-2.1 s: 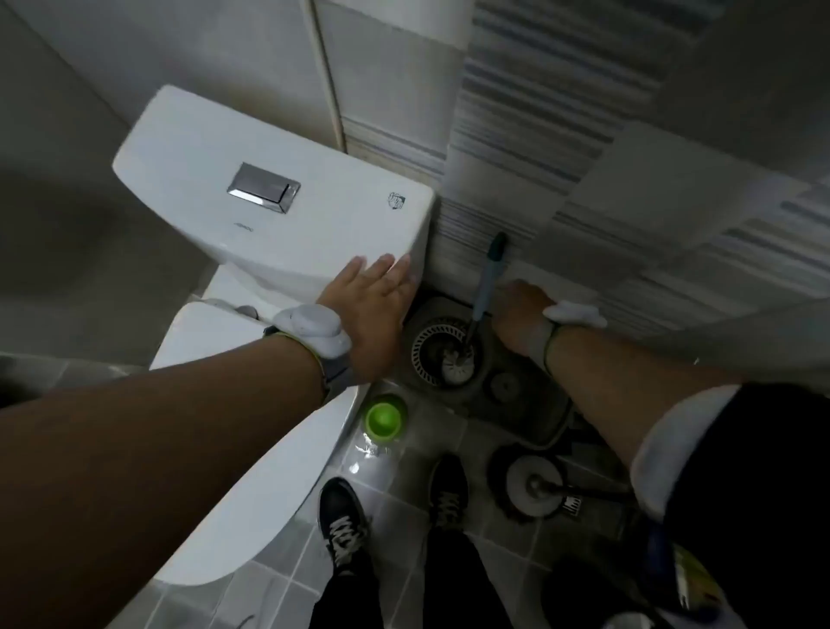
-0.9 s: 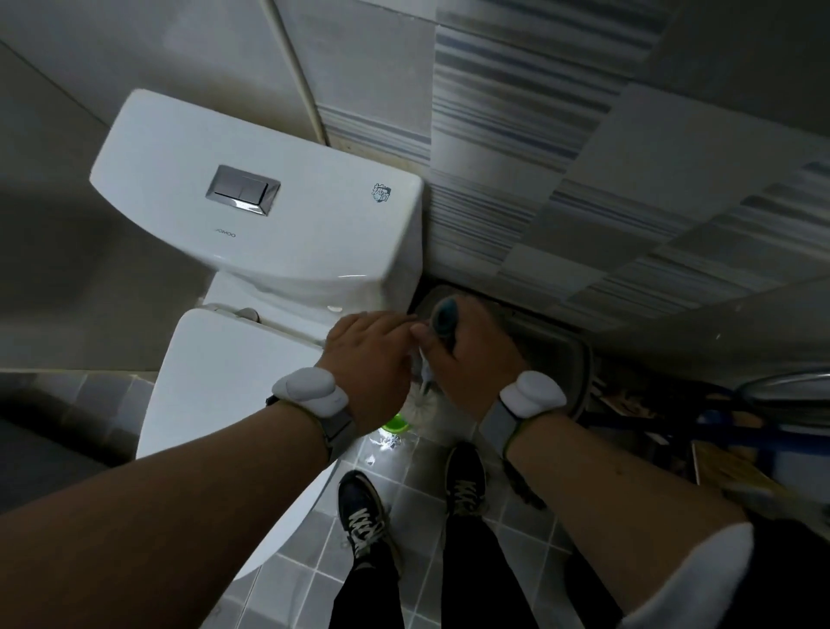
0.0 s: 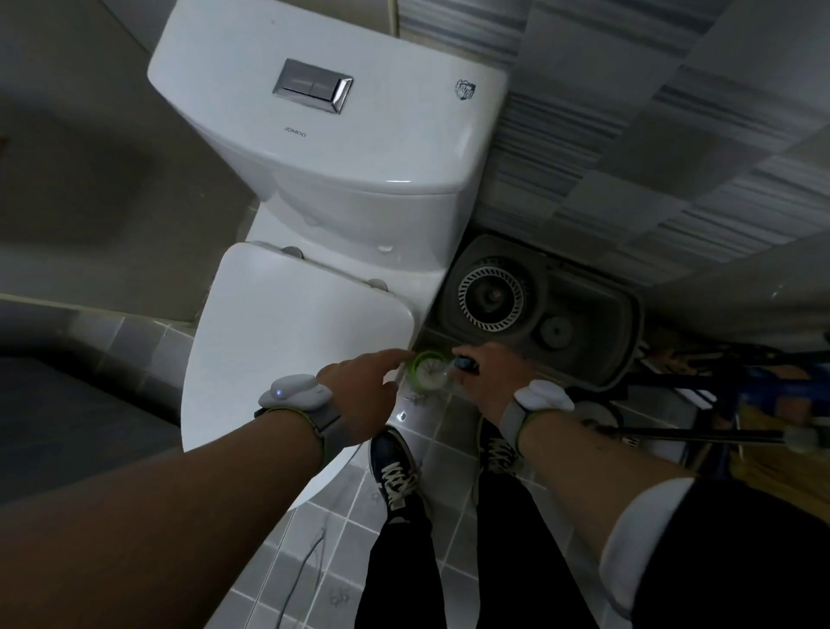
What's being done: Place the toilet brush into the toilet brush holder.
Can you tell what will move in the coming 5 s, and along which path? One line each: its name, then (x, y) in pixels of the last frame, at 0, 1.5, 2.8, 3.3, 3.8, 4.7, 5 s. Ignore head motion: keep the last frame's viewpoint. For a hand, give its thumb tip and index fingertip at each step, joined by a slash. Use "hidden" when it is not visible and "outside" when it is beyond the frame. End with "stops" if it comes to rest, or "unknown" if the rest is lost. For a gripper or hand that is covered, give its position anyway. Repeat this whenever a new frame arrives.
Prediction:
blue-handled toilet brush: (449, 368) (463, 567) hidden hidden outside hidden hidden
green toilet brush holder: (427, 372) (432, 479) outside outside outside outside outside
straw hand broom: (782, 467) (782, 467) outside outside outside hidden hidden
left hand: (393, 375)/(410, 345) (475, 580)/(459, 539) unknown
right hand: (446, 369)/(452, 349) (464, 610)/(486, 577) outside unknown

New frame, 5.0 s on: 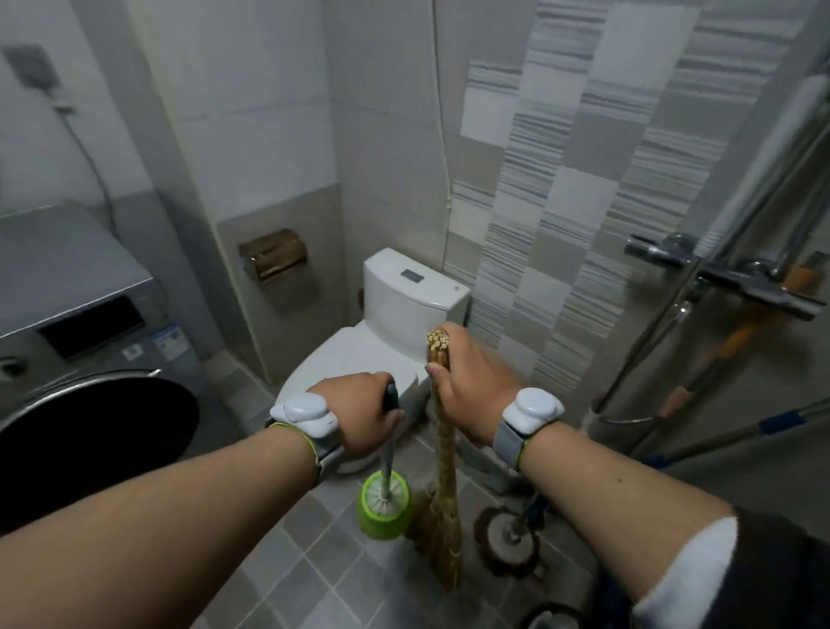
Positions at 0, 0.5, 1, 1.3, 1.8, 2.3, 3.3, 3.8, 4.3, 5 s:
blue-handled toilet brush: (388, 450) (173, 370) (175, 279) (151, 254) (115, 210) (141, 217) (130, 214) (119, 208) (117, 207) (127, 218)
green toilet brush holder: (384, 506) (166, 434) (189, 320) (157, 292) (124, 250) (152, 244) (142, 233) (128, 224) (126, 224) (138, 237)
straw hand broom: (445, 473) (261, 406) (230, 316) (213, 302) (203, 265) (204, 280) (199, 297) (188, 289) (187, 275) (193, 273)
left hand: (405, 408)/(388, 398) (207, 318)/(189, 314) (180, 250)/(165, 248) (163, 225)/(152, 226) (139, 197)/(130, 199) (150, 210)/(150, 213) (134, 213)/(131, 219) (128, 206)/(124, 211) stops
right hand: (430, 361)/(434, 330) (192, 283)/(193, 252) (146, 186)/(145, 166) (125, 172)/(127, 157) (110, 145)/(113, 132) (142, 185)/(148, 178) (156, 227)/(150, 224) (144, 208)/(142, 212) (144, 206)/(143, 204) (128, 234)/(133, 236)

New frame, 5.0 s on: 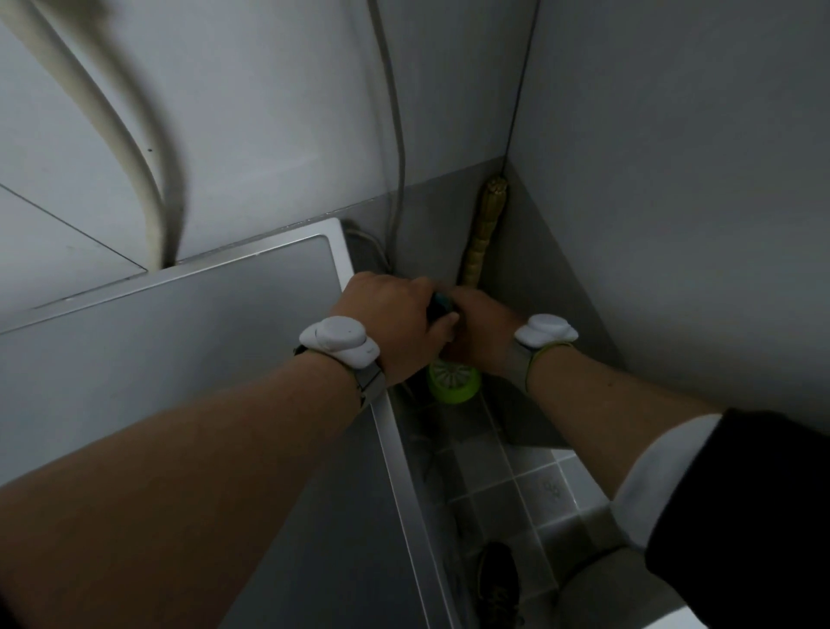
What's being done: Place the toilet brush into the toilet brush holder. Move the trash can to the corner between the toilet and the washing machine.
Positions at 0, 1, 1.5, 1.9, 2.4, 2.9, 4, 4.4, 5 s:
blue-handled toilet brush: (445, 335) hidden hidden hidden hidden outside hidden hidden hidden
green toilet brush holder: (454, 381) hidden hidden hidden (454, 428) stops
left hand: (462, 312)/(437, 298) (462, 317)/(470, 305) (455, 318)/(462, 310) (458, 318)/(464, 305) (527, 512)/(524, 454) outside unknown

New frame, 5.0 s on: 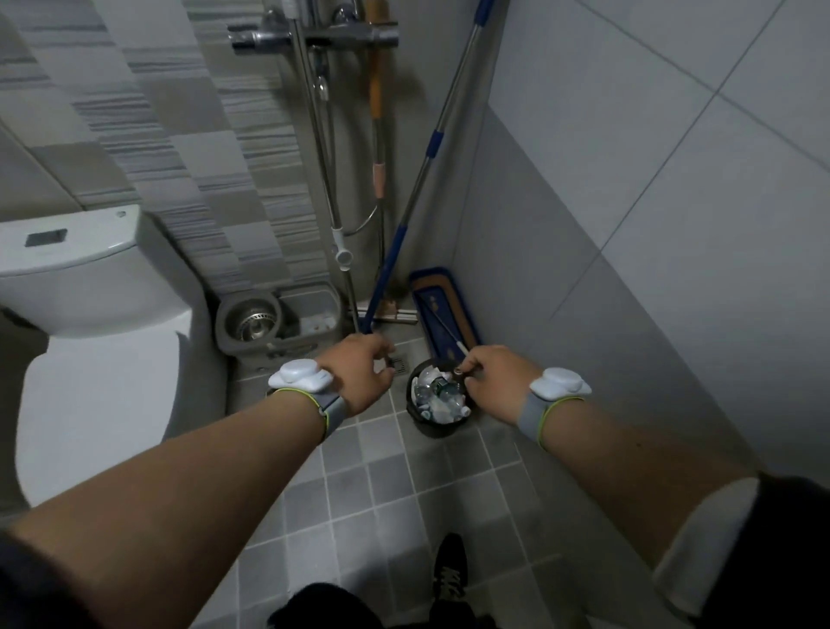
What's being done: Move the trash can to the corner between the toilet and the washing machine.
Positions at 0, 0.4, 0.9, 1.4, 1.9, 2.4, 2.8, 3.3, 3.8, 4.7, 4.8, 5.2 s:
black trash can filled with rubbish: (440, 396) (440, 396) (440, 396) (440, 396) (439, 411) (435, 414) (398, 370) (321, 358) (169, 366) outside outside outside
left hand: (395, 368)/(394, 348) (423, 346)/(420, 330) (423, 386)/(417, 375) (425, 410)/(420, 396) (417, 410)/(412, 408) (407, 407)/(404, 401) (361, 387)/(358, 378) (244, 394)/(231, 391) outside outside outside outside
right hand: (465, 377)/(459, 371) (475, 373)/(472, 373) (470, 403)/(471, 405) (471, 414)/(477, 417) (463, 411)/(468, 410) (467, 408)/(471, 412) (438, 360)/(439, 361) (350, 330)/(356, 345) (143, 361)/(148, 377) outside outside outside

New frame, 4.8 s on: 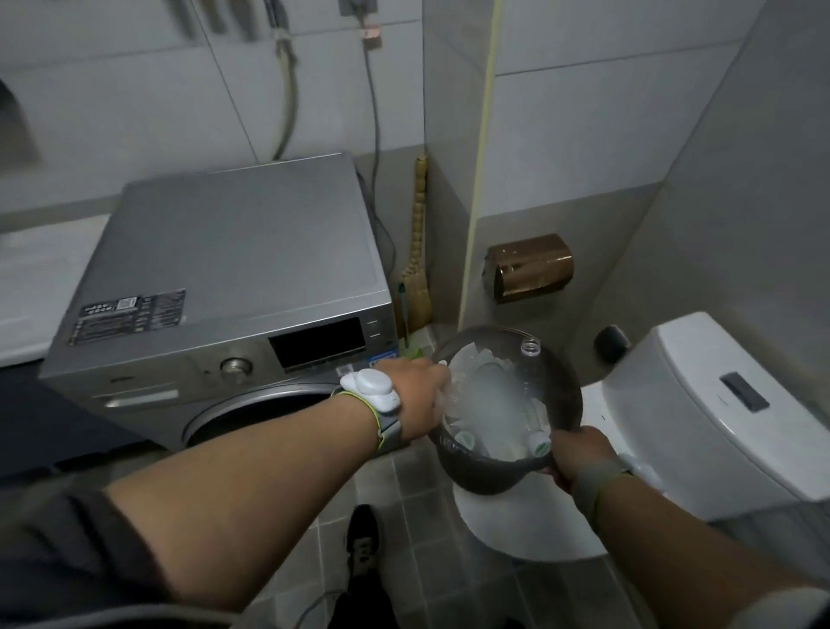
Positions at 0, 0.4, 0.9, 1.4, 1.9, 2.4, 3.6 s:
black trash can filled with rubbish: (501, 406) (434, 333) (454, 305) (476, 314) (472, 342) (478, 358) (540, 367)
left hand: (447, 403)/(449, 385) (403, 320)/(415, 307) (426, 289)/(434, 279) (454, 291)/(460, 289) (466, 305)/(464, 303) (477, 331)/(479, 330) (492, 364)/(496, 362)
right hand: (554, 443)/(550, 445) (474, 373)/(491, 385) (481, 352)/(493, 369) (500, 349)/(505, 358) (482, 381)/(487, 394) (473, 386)/(472, 394) (519, 385)/(520, 396)

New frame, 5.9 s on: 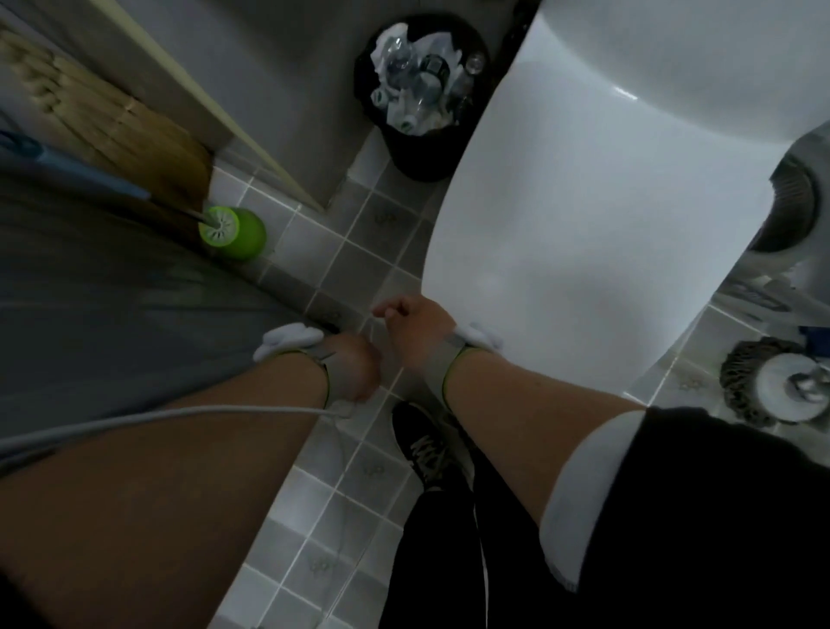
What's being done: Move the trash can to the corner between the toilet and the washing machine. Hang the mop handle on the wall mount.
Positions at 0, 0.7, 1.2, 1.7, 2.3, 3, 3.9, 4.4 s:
right hand: (388, 311)/(379, 315) (368, 348)/(361, 355) outside unknown

